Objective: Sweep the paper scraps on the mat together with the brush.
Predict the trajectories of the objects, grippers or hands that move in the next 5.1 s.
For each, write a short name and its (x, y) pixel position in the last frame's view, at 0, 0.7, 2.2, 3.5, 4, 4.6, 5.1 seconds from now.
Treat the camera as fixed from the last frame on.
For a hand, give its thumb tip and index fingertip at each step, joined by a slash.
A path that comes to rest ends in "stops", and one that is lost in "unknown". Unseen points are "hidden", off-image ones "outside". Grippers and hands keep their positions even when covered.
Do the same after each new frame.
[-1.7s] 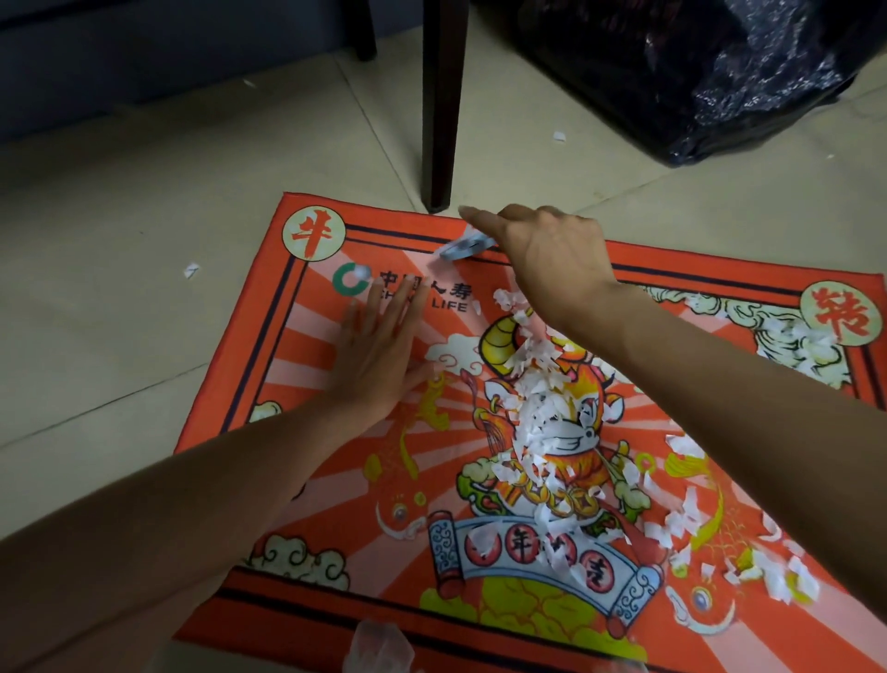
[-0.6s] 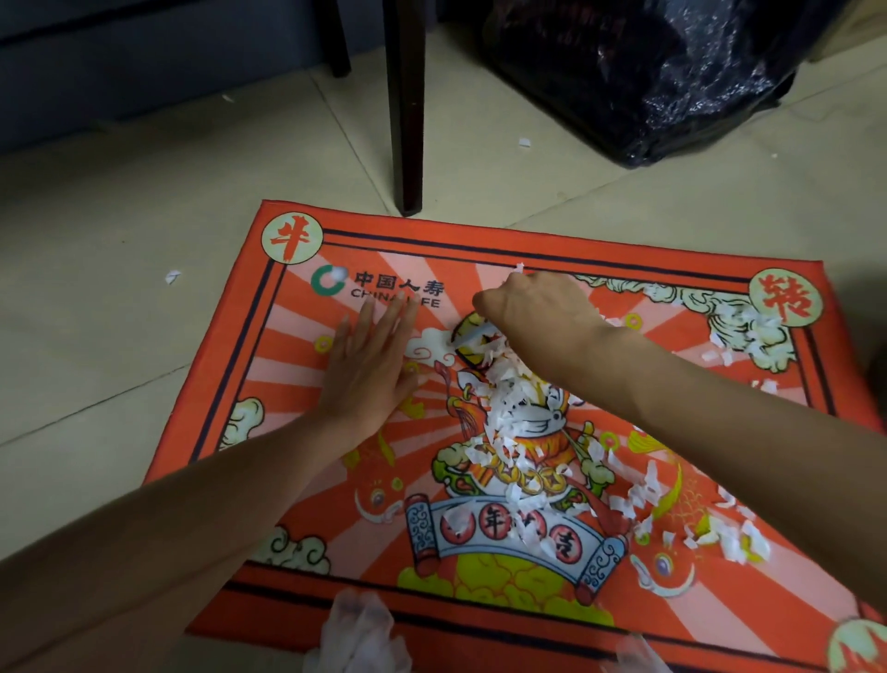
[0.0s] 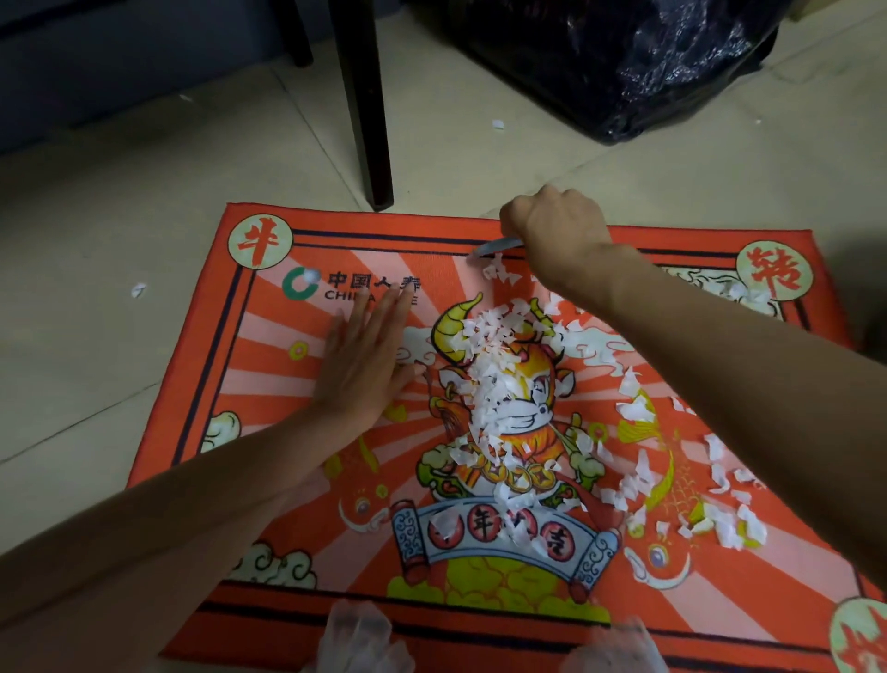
small light blue brush: (496, 247) (506, 316) (573, 320) (636, 277) (608, 295) (609, 287) (603, 331)
white paper scraps: (510, 402) (514, 417) (535, 416) (547, 421) (599, 433) (591, 433) (584, 437)
left hand: (422, 362)/(403, 286) (436, 394)/(436, 314) (414, 394)/(505, 313) (498, 415)/(537, 292) (545, 425)/(562, 306) (539, 424)/(549, 303) (527, 438)/(530, 317)
right hand: (535, 237)/(522, 212) (560, 295)/(526, 264) (621, 334)/(597, 324) (671, 285)/(663, 280) (615, 275)/(630, 270) (618, 270)/(625, 266) (595, 292)/(612, 277)

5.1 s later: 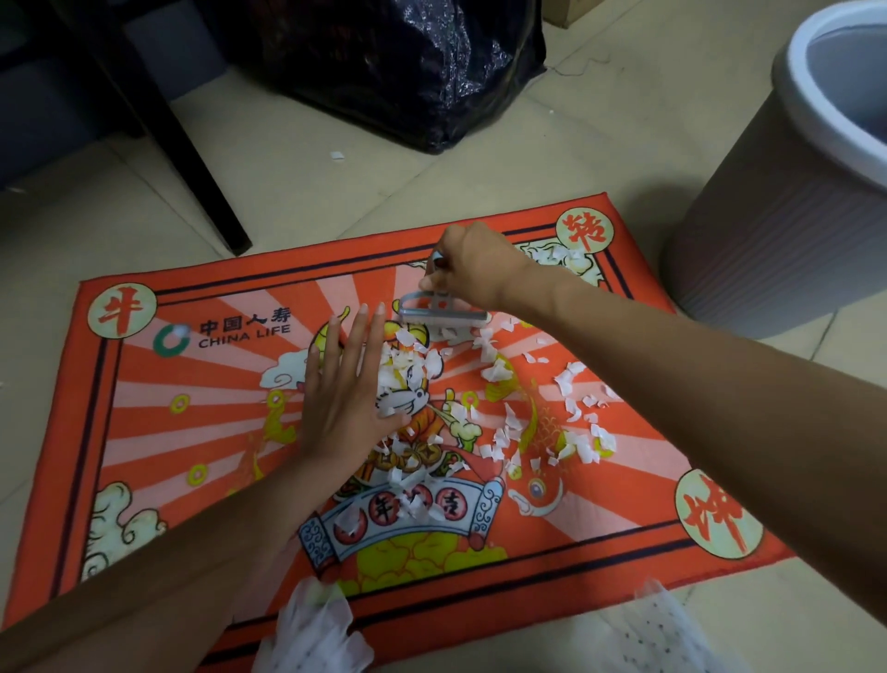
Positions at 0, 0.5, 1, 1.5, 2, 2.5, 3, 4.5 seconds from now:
small light blue brush: (441, 309) (422, 297) (438, 312) (411, 361) (489, 284) (538, 264) (482, 314) (570, 237)
white paper scraps: (450, 402) (445, 405) (449, 405) (460, 436) (488, 403) (475, 402) (482, 404) (482, 395)
left hand: (410, 420)/(374, 313) (407, 421)/(373, 314) (408, 436)/(371, 323) (426, 446)/(394, 332) (457, 415)/(423, 297) (464, 405)/(441, 293) (469, 412)/(444, 301) (502, 307)/(478, 227)
right hand: (421, 278)/(437, 263) (416, 282)/(436, 283) (425, 275)/(449, 282) (446, 373)/(414, 358) (551, 270)/(510, 269) (577, 258)/(562, 251) (517, 318)/(493, 299) (567, 262)/(544, 240)

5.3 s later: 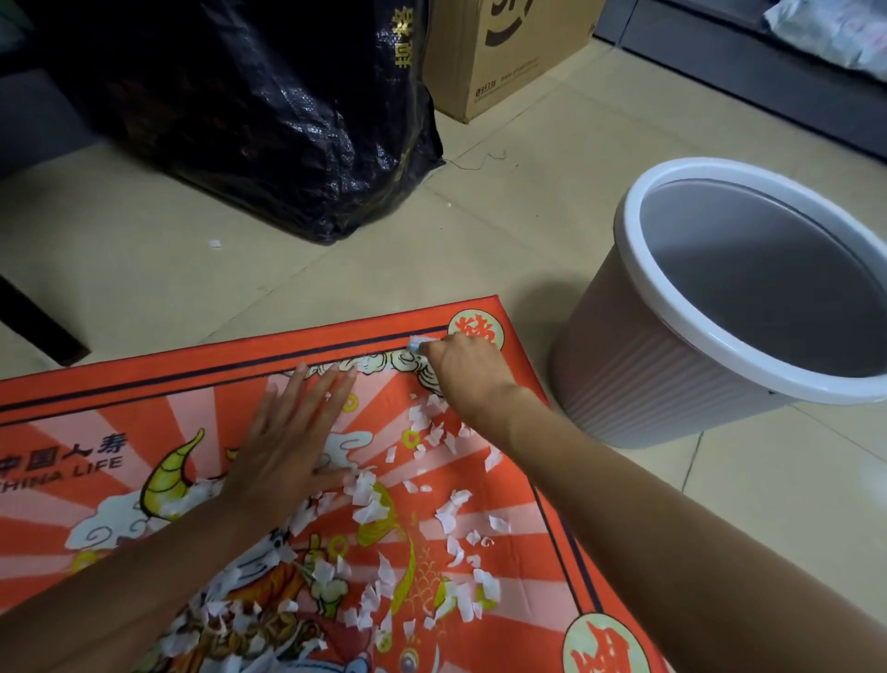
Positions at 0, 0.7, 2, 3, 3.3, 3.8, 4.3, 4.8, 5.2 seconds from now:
small light blue brush: (420, 346) (354, 403) (314, 376) (321, 376) (327, 370) (294, 433) (348, 402) (400, 374) (418, 374)
white paper scraps: (353, 555) (323, 557) (292, 562) (288, 581) (286, 562) (284, 576) (261, 592) (305, 563) (313, 555)
left hand: (364, 476)/(347, 374) (329, 460)/(294, 370) (279, 456)/(291, 376) (259, 465)/(265, 384) (266, 465)/(270, 373) (260, 468)/(273, 380) (238, 458)/(274, 385) (318, 440)/(340, 367) (338, 431)/(367, 364)
right hand: (456, 362)/(417, 332) (398, 412)/(366, 379) (362, 380)/(326, 353) (359, 374)/(332, 341) (356, 358)/(337, 332) (329, 426)/(296, 385) (326, 446)/(276, 397) (450, 389)/(408, 343) (442, 411)/(397, 346)

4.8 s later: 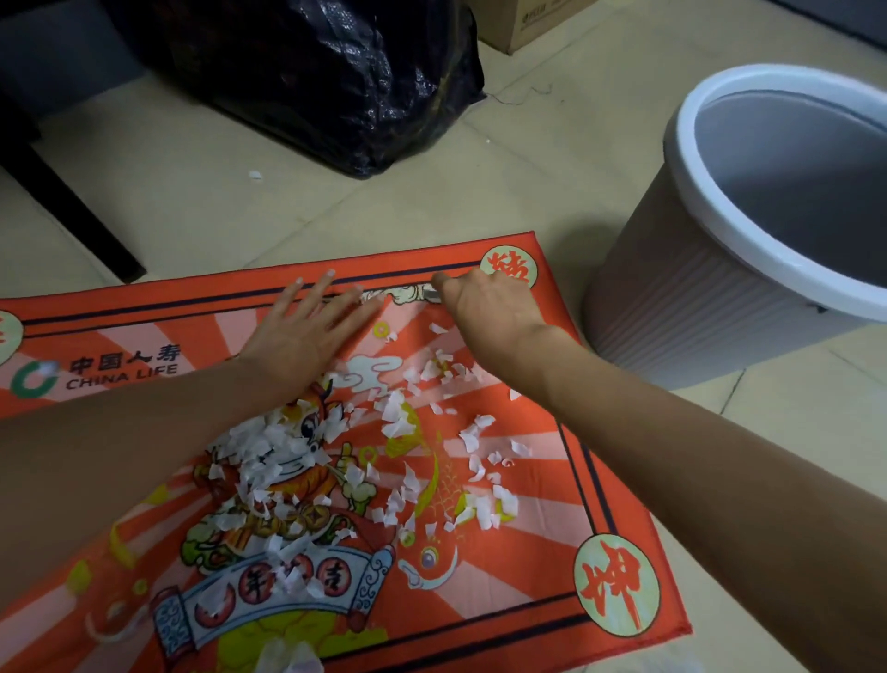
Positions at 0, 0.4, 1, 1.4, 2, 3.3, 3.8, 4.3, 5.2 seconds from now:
small light blue brush: (432, 294) (451, 298) (445, 333) (429, 321) (407, 304) (369, 346) (395, 332) (414, 322) (426, 307)
white paper scraps: (340, 458) (347, 454) (342, 464) (322, 467) (338, 460) (328, 468) (329, 473) (334, 463) (337, 472)
left hand: (353, 360)/(375, 289) (371, 354)/(401, 288) (366, 373)/(383, 295) (346, 363)/(371, 292) (360, 373)/(366, 281) (325, 400)/(329, 293) (326, 417)/(330, 303) (338, 411)/(346, 297) (351, 423)/(359, 313)
right hand: (481, 311)/(442, 265) (472, 336)/(430, 269) (424, 361)/(390, 292) (397, 369)/(362, 311) (444, 319)/(416, 262) (344, 332)/(356, 288) (385, 290)/(379, 263) (418, 307)/(415, 279) (449, 282)/(430, 255)

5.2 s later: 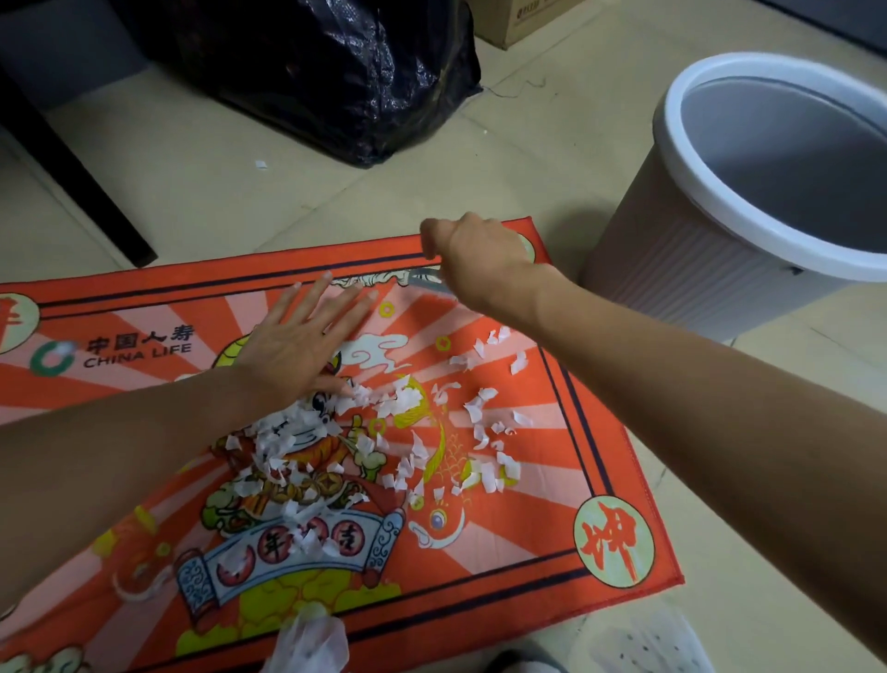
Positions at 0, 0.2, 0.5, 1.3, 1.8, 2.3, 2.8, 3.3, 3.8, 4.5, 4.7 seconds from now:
small light blue brush: (431, 282) (430, 299) (387, 338) (489, 271) (485, 311) (463, 343) (487, 322) (410, 375) (445, 329) (384, 373) (484, 373)
white paper scraps: (349, 437) (354, 435) (350, 438) (363, 436) (367, 429) (376, 435) (367, 435) (354, 449) (362, 444) (336, 440) (339, 440)
left hand: (360, 395)/(365, 291) (365, 392)/(372, 294) (369, 390)/(379, 310) (385, 359)/(405, 319) (386, 362)/(419, 311) (382, 366)/(421, 319) (385, 372)/(422, 321) (385, 368)/(410, 331) (365, 371)/(397, 324) (351, 518)/(334, 425) (344, 531)/(329, 436)
right hand: (453, 257)/(434, 233) (447, 291)/(438, 267) (412, 322)/(385, 290) (528, 267)/(496, 233) (522, 316)/(496, 289) (477, 324)/(463, 285) (504, 315)/(495, 295) (437, 369)/(413, 322) (448, 311)/(454, 290) (374, 347)/(378, 323) (462, 337)/(468, 315)

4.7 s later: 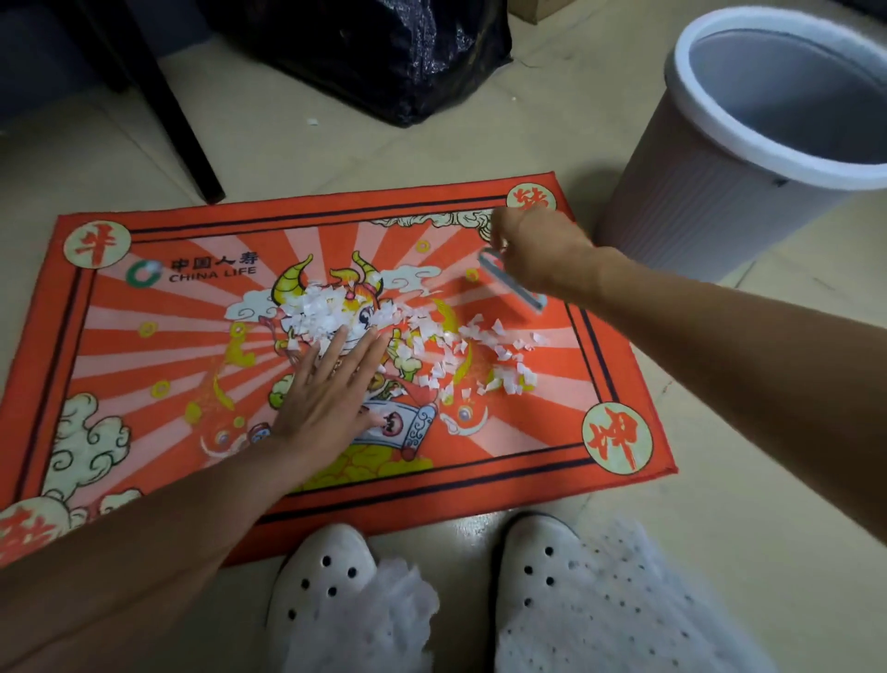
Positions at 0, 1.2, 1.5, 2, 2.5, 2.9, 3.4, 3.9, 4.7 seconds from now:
small light blue brush: (511, 280) (420, 327) (483, 300) (419, 319) (411, 304) (534, 334) (476, 380) (421, 348) (497, 360)
white paper scraps: (388, 333) (358, 331) (356, 333) (349, 332) (339, 333) (348, 332) stops
left hand: (387, 418)/(378, 334) (382, 440)/(372, 346) (366, 453)/(352, 351) (366, 449)/(356, 346) (365, 453)/(356, 349) (388, 442)/(395, 343) (375, 453)/(377, 348) (362, 464)/(348, 353) (382, 463)/(378, 353)
right hand: (495, 246)/(500, 232) (437, 292)/(419, 276) (483, 260)/(468, 242) (412, 284)/(390, 254) (413, 269)/(380, 247) (515, 277)/(506, 252) (467, 326)/(457, 308) (414, 288)/(408, 279) (503, 320)/(490, 318)

